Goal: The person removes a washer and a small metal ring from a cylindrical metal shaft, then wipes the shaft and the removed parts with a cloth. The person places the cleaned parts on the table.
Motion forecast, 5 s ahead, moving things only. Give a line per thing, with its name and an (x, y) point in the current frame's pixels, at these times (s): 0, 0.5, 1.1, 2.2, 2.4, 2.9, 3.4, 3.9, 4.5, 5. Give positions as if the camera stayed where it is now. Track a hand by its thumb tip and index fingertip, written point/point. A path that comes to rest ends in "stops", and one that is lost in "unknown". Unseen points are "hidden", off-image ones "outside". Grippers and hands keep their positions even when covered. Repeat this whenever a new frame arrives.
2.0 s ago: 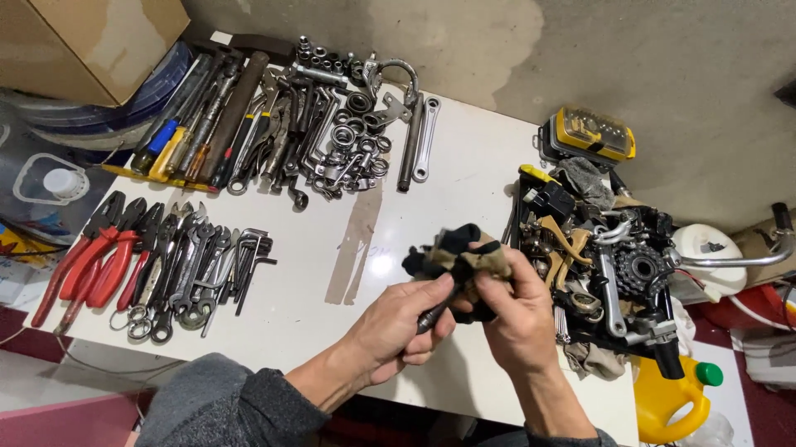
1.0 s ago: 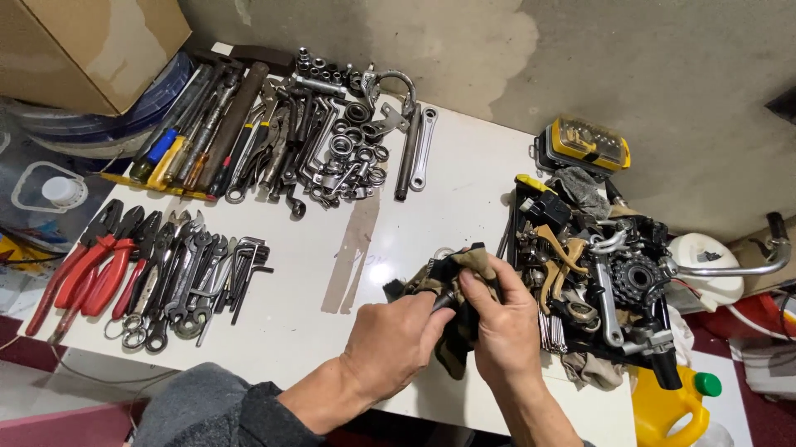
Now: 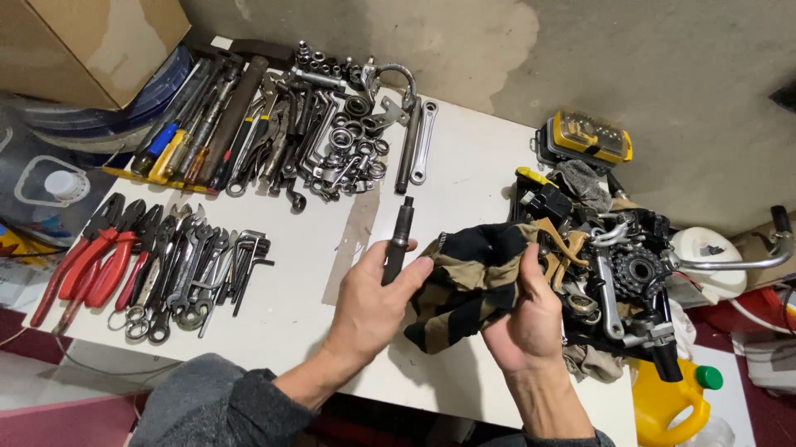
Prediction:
dark cylindrical metal shaft: (397, 251) (401, 250) (393, 235) hidden hidden hidden hidden (441, 321) (450, 289) (450, 304)
black and tan cloth: (470, 281) (446, 269) (455, 284) (446, 279) (454, 282) (452, 282) (455, 267) (464, 267) (478, 265) (483, 264)
left hand: (424, 266)/(418, 248) (425, 264)/(420, 281) (399, 245)/(406, 246) (434, 317)/(430, 325) (448, 320)/(441, 347) (435, 316)/(425, 325) (447, 307)/(448, 328) (450, 293)/(447, 332) (442, 288)/(456, 309) (448, 295)/(460, 320)
right hand: (534, 241)/(485, 226) (444, 289)/(468, 234) (496, 296)/(494, 267) (473, 265)/(459, 271) (477, 265)/(462, 272) (473, 265)/(455, 273) (482, 265)/(469, 284) (512, 255)/(481, 286) (531, 249)/(486, 242) (503, 248)/(484, 260)

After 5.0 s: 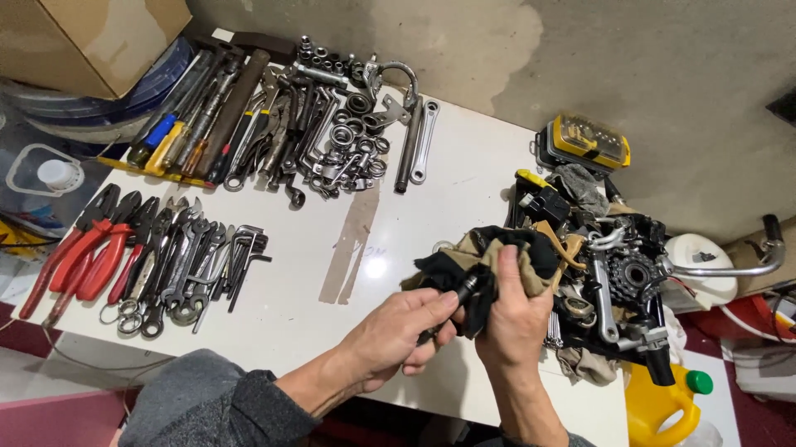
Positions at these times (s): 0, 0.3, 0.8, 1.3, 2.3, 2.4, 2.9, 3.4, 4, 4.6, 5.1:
dark cylindrical metal shaft: (450, 305) (448, 297) (444, 284) (450, 303) (437, 316) (441, 321) (432, 323) (436, 320) (433, 319) (431, 322) (440, 311)
black and tan cloth: (485, 267) (451, 259) (481, 261) (485, 263) (463, 256) (461, 269) (453, 265) (462, 273) (469, 274) (467, 273) (460, 275)
left hand: (450, 297)/(460, 322) (445, 302)/(451, 318) (439, 282)/(452, 300) (450, 292)/(453, 319) (446, 286)/(460, 318) (449, 293)/(469, 321) (449, 290)/(446, 340) (452, 292)/(452, 324) (450, 287)/(443, 325) (451, 289)/(441, 328) (445, 299)/(442, 315)
right hand: (506, 251)/(486, 263) (463, 291)/(459, 258) (534, 250)/(494, 240) (512, 244)/(496, 260) (468, 288)/(469, 261) (479, 274)/(481, 252) (501, 272)/(481, 273) (508, 274)/(491, 258) (510, 262)/(490, 254) (510, 264)/(494, 256) (482, 269)/(473, 275)

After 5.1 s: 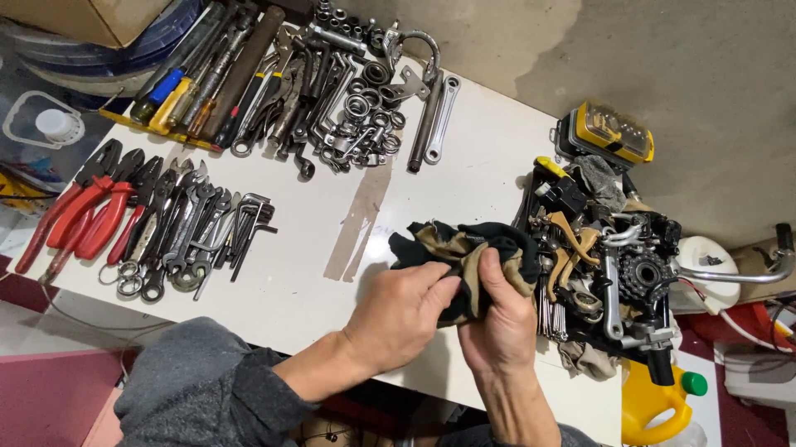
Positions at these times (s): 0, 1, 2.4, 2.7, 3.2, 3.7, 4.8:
dark cylindrical metal shaft: (446, 296) (463, 275) (433, 306) stops
black and tan cloth: (469, 261) (505, 249) (479, 257) (493, 260) (478, 257) (475, 263) (467, 266)
left hand: (453, 284)/(448, 301) (458, 278)/(464, 292) (452, 270)/(460, 294) (458, 277)/(464, 302) (456, 273)/(460, 295) (457, 277)/(445, 315) (458, 278)/(449, 315)
right hand: (492, 256)/(483, 262) (535, 228)/(529, 216) (492, 270)/(491, 250) (504, 245)/(503, 233) (483, 257)/(495, 245) (511, 256)/(516, 260) (506, 250)/(487, 242)

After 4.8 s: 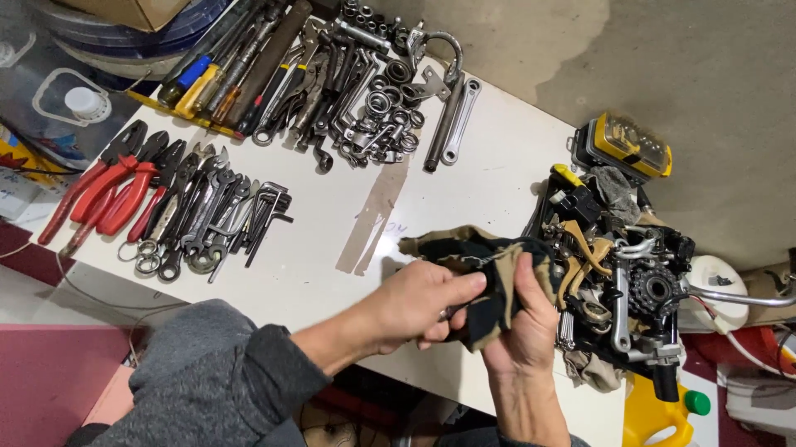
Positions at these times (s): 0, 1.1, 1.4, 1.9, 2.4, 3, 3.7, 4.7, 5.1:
dark cylindrical metal shaft: (453, 309) (430, 242) (419, 216) (431, 229) (416, 225) (419, 250) (441, 262) hidden hidden
black and tan cloth: (485, 271) (488, 276) (489, 263) (448, 272) (450, 274) (516, 273) (461, 300) (433, 312) (429, 313)
left hand: (476, 282)/(465, 318) (456, 263)/(455, 260) (443, 235)/(422, 252) (444, 250)/(440, 262) (433, 243)/(433, 252) (441, 265)/(428, 273) (459, 279)/(457, 288) (436, 304)/(417, 309) (443, 341)/(420, 337)
right hand: (526, 257)/(507, 248) (543, 264)/(519, 243) (516, 293)/(520, 269) (475, 326)/(469, 264) (484, 299)/(468, 288) (605, 272)/(572, 252) (501, 276)/(493, 264) (446, 310)/(457, 297) (443, 360)/(451, 367)

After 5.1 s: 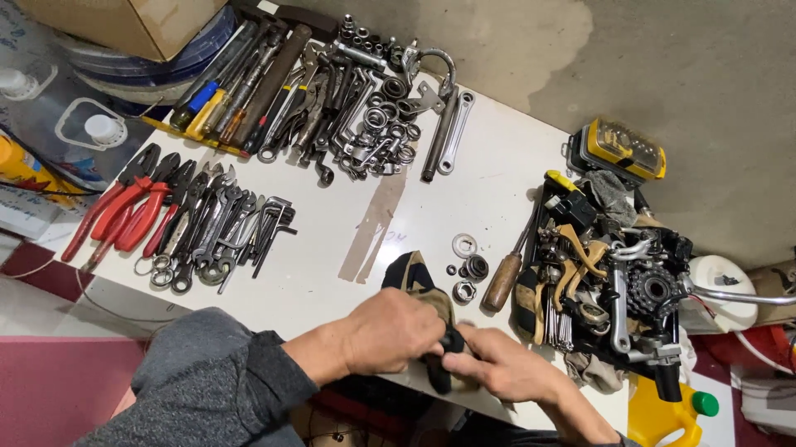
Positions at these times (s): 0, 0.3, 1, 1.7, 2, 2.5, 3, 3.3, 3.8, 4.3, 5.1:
dark cylindrical metal shaft: hidden hidden hidden hidden hidden (449, 286) (453, 284) (453, 288) (455, 307) (455, 313) hidden
black and tan cloth: (429, 317) (431, 330) (436, 334) (447, 323) (448, 325) (461, 305) (479, 299) (463, 286) (472, 291) (475, 296) (465, 299)
left hand: (443, 343)/(420, 340) (441, 333)/(409, 353) (443, 329)/(422, 347) (443, 307)/(427, 337) (445, 315)/(418, 342) (440, 286)/(442, 319) (449, 284)/(454, 315) (449, 277)/(460, 311) (458, 282)/(467, 322) (463, 285)/(467, 322) (456, 293)/(440, 329)
right hand: (444, 362)/(453, 369) (460, 331)/(467, 338) (455, 341)/(470, 350) (477, 301)/(461, 303) (475, 310)/(471, 317) (502, 298)/(489, 274) (528, 273)/(516, 272) (482, 283)/(468, 265) (510, 264)/(487, 273) (512, 259)/(491, 282) (482, 273)/(473, 297)

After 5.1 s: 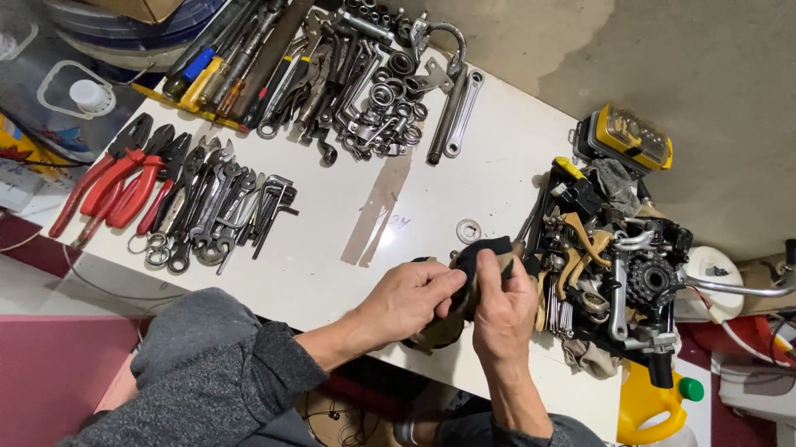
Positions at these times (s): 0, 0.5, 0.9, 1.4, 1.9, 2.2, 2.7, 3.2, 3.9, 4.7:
dark cylindrical metal shaft: hidden hidden (460, 273) (451, 292) (449, 297) (440, 307) (438, 309) (433, 306) (461, 281) (462, 279)
black and tan cloth: (466, 283) (463, 286) (478, 282) (483, 274) (482, 276) (479, 275) (480, 277) (475, 273) (484, 274) (486, 274)
left hand: (457, 277)/(440, 314) (462, 265)/(450, 310) (464, 279)/(456, 284) (462, 270)/(466, 292) (459, 277)/(469, 294) (457, 272)/(460, 289) (459, 279)/(467, 294) (459, 272)/(461, 302) (463, 289)/(463, 299) (468, 286)/(459, 315)
right hand: (485, 257)/(475, 281) (485, 255)/(482, 260) (536, 249)/(497, 249) (515, 249)/(505, 255) (524, 246)/(509, 254) (505, 247)/(500, 254) (508, 244)/(502, 250) (494, 249)/(494, 250) (520, 248)/(511, 251) (519, 242)/(504, 257)

